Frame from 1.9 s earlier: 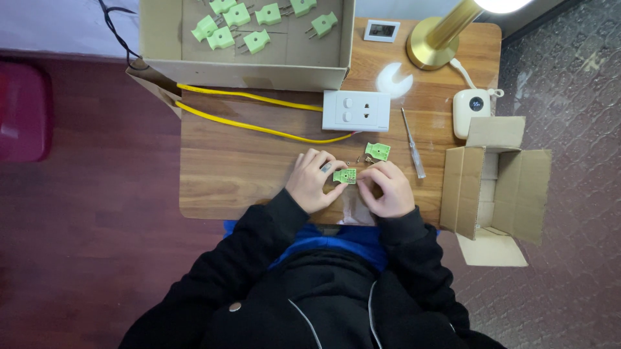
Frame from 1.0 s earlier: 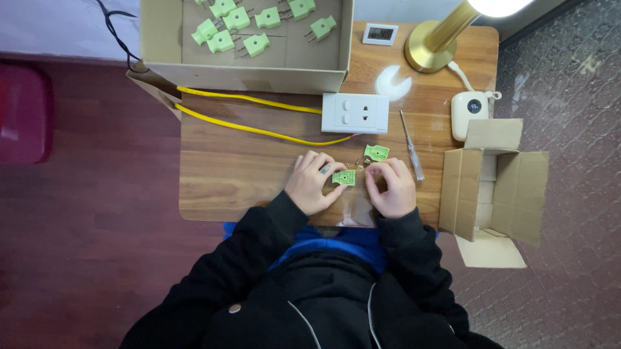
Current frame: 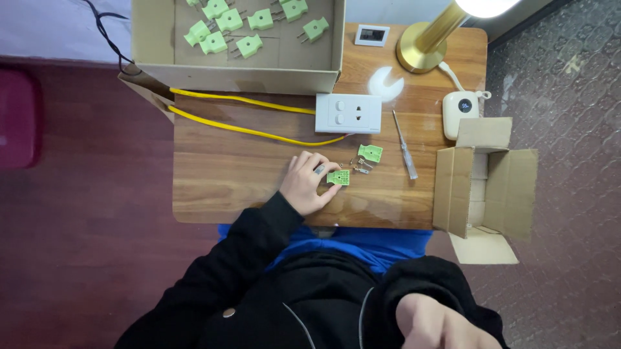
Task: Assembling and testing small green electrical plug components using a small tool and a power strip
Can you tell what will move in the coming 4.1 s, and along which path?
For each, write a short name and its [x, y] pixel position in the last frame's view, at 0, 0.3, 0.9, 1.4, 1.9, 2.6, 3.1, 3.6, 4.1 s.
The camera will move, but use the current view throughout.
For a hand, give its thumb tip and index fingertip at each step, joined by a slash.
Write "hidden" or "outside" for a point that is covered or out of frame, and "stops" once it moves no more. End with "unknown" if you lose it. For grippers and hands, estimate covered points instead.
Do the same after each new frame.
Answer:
yellow power cable: [256, 133] [256, 133] [256, 133] [256, 133] [253, 131] [255, 135] [245, 151] stops
left hand: [338, 187]/[338, 171] [338, 187]/[338, 171] [336, 186]/[337, 170] [339, 186]/[337, 170] [329, 157]/[331, 155] [325, 150]/[331, 146] [317, 176]/[321, 174] stops
right hand: [401, 286]/[396, 297] [379, 294]/[384, 315] outside [392, 318]/[412, 328] [344, 184]/[347, 170] stops

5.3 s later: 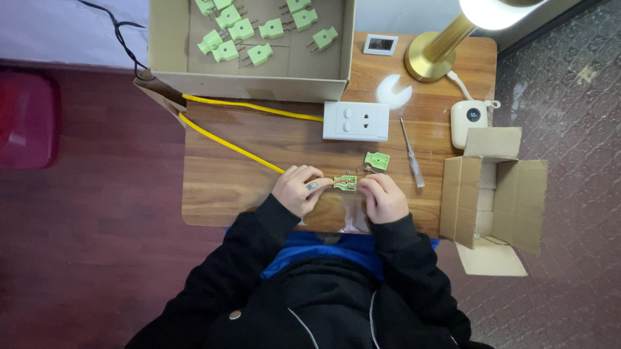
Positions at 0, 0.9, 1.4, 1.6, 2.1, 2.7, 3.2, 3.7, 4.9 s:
metal plug prong: [369, 169] [369, 169] [371, 169] [371, 170] [360, 177] [359, 179] hidden hidden [359, 180]
right hand: [362, 184]/[359, 186] [359, 189]/[355, 185] [377, 174]/[376, 173] [378, 173]/[377, 173] [365, 178]/[360, 179] [369, 181]/[361, 185] [356, 183]/[353, 183] [351, 186]/[355, 182] [380, 166]/[380, 156]

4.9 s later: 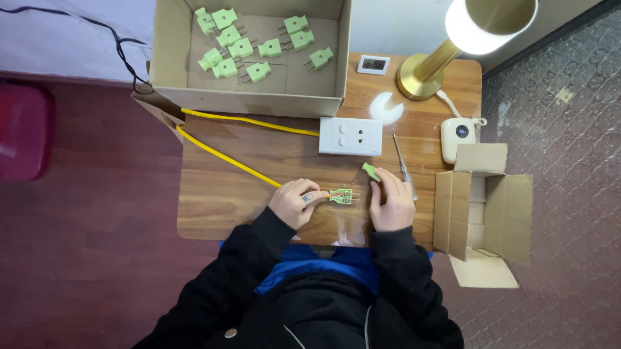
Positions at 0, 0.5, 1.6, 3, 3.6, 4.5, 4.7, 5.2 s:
green plug cover shell: [371, 172] [374, 179] [344, 198] stops
left hand: [323, 196]/[325, 195] [324, 196]/[324, 196] [323, 197]/[325, 196] [340, 205]/[343, 191] [342, 199]/[342, 193] [341, 206]/[339, 204] [341, 206]/[340, 203] [343, 188]/[338, 186]
right hand: [374, 180]/[374, 170] [377, 183]/[379, 174] [345, 207]/[347, 188] [343, 205]/[346, 198] [348, 201]/[350, 195] [347, 205]/[349, 191] stops

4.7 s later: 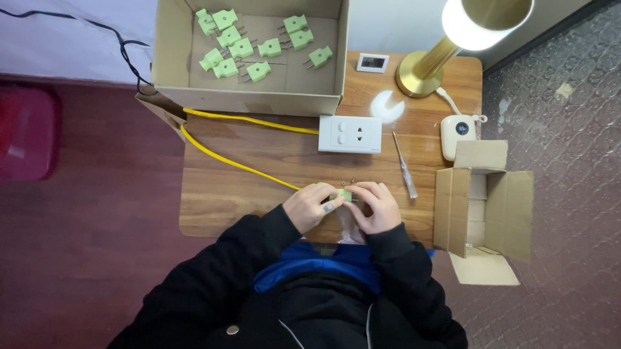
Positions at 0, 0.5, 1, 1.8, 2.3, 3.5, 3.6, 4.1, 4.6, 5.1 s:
metal plug prong: [356, 200] [355, 200] hidden hidden [355, 200] [355, 199] [355, 199] [355, 199] [355, 203] [352, 181]
left hand: [339, 203]/[338, 200] [341, 185]/[336, 182] [343, 180]/[337, 182] [341, 199]/[334, 193] [339, 200]/[335, 194] [337, 199]/[333, 198] [337, 200]/[332, 199] [337, 198]/[335, 197] stops

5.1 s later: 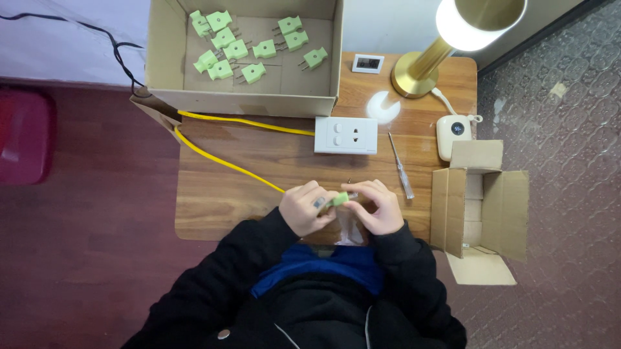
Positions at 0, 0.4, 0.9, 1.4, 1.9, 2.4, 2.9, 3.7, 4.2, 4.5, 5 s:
green plug base shell: [340, 199] [336, 179] stops
green plug cover shell: [341, 200] [336, 178] stops
yellow power cable: [247, 173] [242, 183] stops
clear-handled screwdriver: [401, 169] [401, 169] [401, 169] [401, 169] [401, 169] [401, 169] [401, 169] [403, 174] [398, 189] [365, 205] [364, 203]
metal plug prong: [348, 183] [346, 167] [343, 162] [343, 163] [345, 164] hidden hidden [344, 164] stops
left hand: [336, 202]/[336, 197] [335, 188]/[335, 182] stops
right hand: [343, 202]/[343, 188] [359, 183]/[355, 183] [353, 180]/[352, 184] [353, 183]/[356, 186] [339, 178]/[340, 182] [337, 175]/[339, 177] [338, 176]/[339, 176] [402, 183]/[411, 186] [400, 199]/[402, 195] [369, 214]/[367, 209] [372, 213]/[370, 209]

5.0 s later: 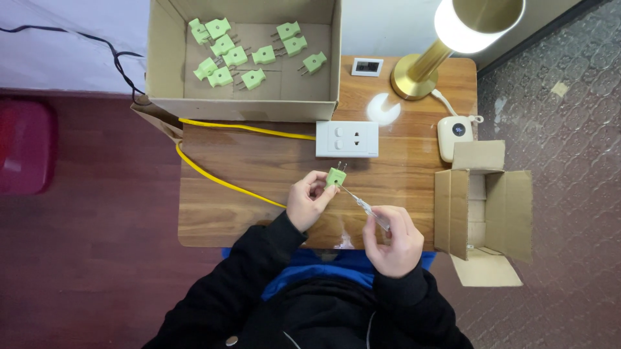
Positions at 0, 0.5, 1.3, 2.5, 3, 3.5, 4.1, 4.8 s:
right hand: [373, 216]/[371, 212] [370, 207]/[366, 196] [368, 201]/[363, 191] [369, 205]/[362, 194] [363, 207]/[365, 193] [366, 201]/[370, 208] [369, 205]/[372, 205] [368, 207]/[370, 203]

